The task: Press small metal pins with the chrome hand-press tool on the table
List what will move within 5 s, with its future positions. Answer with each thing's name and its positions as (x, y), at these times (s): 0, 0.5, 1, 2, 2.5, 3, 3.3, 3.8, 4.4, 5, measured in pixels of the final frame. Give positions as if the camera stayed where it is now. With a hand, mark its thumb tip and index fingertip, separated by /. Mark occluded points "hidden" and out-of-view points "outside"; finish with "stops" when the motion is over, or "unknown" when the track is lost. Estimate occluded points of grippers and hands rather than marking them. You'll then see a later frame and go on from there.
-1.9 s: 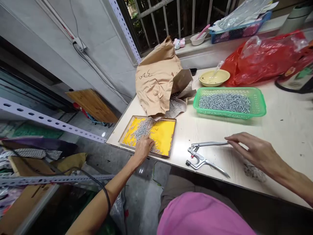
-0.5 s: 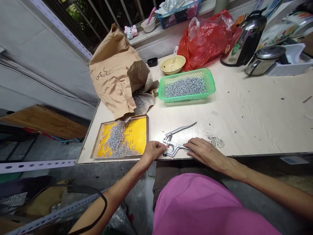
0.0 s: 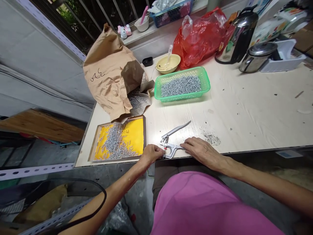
chrome hand-press pliers: (172, 145) (173, 145) (173, 145) (174, 142) (173, 139) (167, 140) (168, 142) (165, 146) stops
left hand: (166, 152)/(161, 158) (166, 151)/(160, 157) (166, 151)/(162, 157) (186, 149)/(185, 134) (183, 143)/(180, 141) (185, 147)/(189, 143) (186, 150)/(189, 148) (186, 161)/(190, 157) (125, 145)/(127, 146) (129, 145)/(131, 146)
right hand: (187, 150)/(181, 148) (186, 152)/(178, 130) (186, 148)/(180, 136) (193, 148)/(187, 135) (187, 140)/(189, 144) (188, 131)/(185, 128) (182, 121)/(182, 122) (158, 149)/(160, 149) (151, 122)/(151, 124) (180, 144)/(180, 141)

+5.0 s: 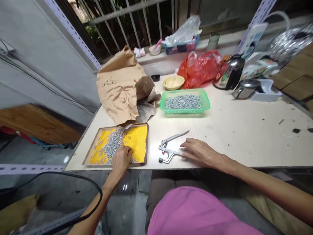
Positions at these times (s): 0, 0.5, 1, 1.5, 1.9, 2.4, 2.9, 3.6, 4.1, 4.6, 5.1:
chrome hand-press pliers: (171, 151) (173, 153) (174, 151) (174, 153) (173, 155) (173, 155) (176, 154) (176, 150) (170, 149) (171, 155) (171, 160)
small metal pin: hidden (164, 155) (164, 155) (164, 160) (164, 162) (163, 162) hidden hidden hidden hidden hidden
left hand: (132, 151)/(133, 153) (167, 153)/(163, 156) (166, 155)/(163, 158) (167, 160)/(163, 165) (167, 161)/(161, 167) (163, 159)/(161, 163) (178, 158)/(180, 143) (184, 154)/(182, 150) (185, 156)/(186, 147) (195, 169)/(195, 160) (197, 176)/(194, 163)
right hand: (183, 154)/(183, 151) (189, 159)/(191, 161) (190, 158)/(191, 161) (190, 160)/(190, 158) (184, 162)/(176, 140) (184, 157)/(180, 149) (188, 160)/(182, 145) (187, 153)/(187, 150) (188, 153)/(185, 142) (181, 137)/(181, 136) (161, 166)/(164, 167)

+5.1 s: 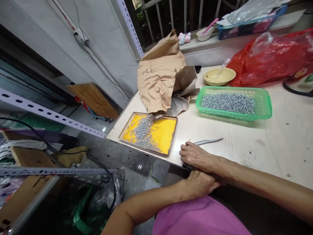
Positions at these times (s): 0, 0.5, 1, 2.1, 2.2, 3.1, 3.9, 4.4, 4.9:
chrome hand-press pliers: (195, 158) (196, 157) (194, 154) (199, 152) (199, 153) (195, 151) (201, 149) stops
left hand: (225, 186)/(223, 172) (224, 187)/(217, 177) (219, 179)/(224, 172) (226, 175)/(233, 174) (224, 181)/(234, 180) (152, 136)/(152, 139) (194, 149)/(190, 152) (195, 152)/(188, 154) (196, 154)/(188, 156)
right hand: (183, 161)/(187, 162) (184, 161)/(186, 162) (185, 156)/(186, 158) (200, 149)/(198, 148) (195, 153)/(196, 154) (222, 80)/(219, 78) (220, 160)/(221, 162) (222, 160)/(220, 162) (217, 161)/(216, 139)

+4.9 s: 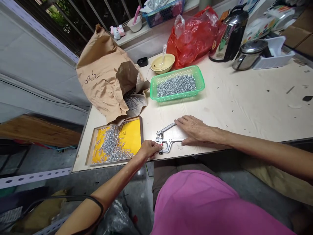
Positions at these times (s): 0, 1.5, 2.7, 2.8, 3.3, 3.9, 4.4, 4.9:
left hand: (165, 146)/(158, 152) (187, 144)/(188, 136) (118, 140)/(121, 142) (122, 138)/(124, 140) (165, 143)/(162, 146) (166, 147)/(161, 150) (167, 147)/(160, 151) (176, 143)/(176, 130)
right hand: (183, 143)/(175, 125) (183, 124)/(185, 123) (166, 94)/(160, 89) (173, 115)/(168, 113) (185, 142)/(187, 144) (185, 143)/(186, 143) (183, 143)/(176, 124) (183, 141)/(179, 130)

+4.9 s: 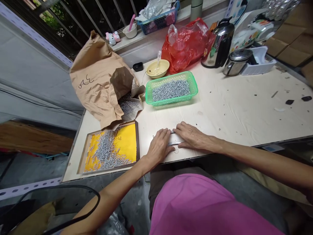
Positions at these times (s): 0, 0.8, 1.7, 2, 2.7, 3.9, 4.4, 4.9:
chrome hand-press pliers: (168, 140) (167, 136) (163, 142) (161, 147) (161, 143) stops
small metal pin: hidden hidden hidden hidden hidden hidden (148, 145) (155, 148)
left hand: (172, 147)/(172, 134) (180, 137)/(176, 138) (187, 153)/(188, 146) (187, 154)/(187, 150) (115, 154)/(117, 153) (133, 142)/(131, 140) (150, 146)/(149, 146) (157, 147)/(155, 151)
right hand: (179, 146)/(174, 135) (180, 138)/(180, 137) (174, 120)/(176, 120) (158, 146)/(158, 145) (142, 103)/(142, 102) (128, 141)/(127, 142) (173, 128)/(174, 132) (179, 143)/(175, 142)

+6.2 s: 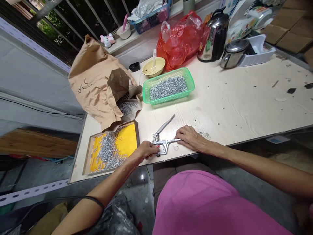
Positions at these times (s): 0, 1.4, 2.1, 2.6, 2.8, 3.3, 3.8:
left hand: (163, 150)/(155, 153) (167, 153)/(158, 159) (171, 141)/(169, 133) (170, 139)/(169, 136) (172, 142)/(173, 137) (189, 147)/(192, 142) (192, 148)/(193, 148)
right hand: (178, 142)/(176, 140) (177, 144)/(167, 125) (176, 139)/(175, 132) (174, 138)/(174, 134) (173, 135)/(175, 130) (171, 121)/(173, 123) (173, 123)/(174, 126)

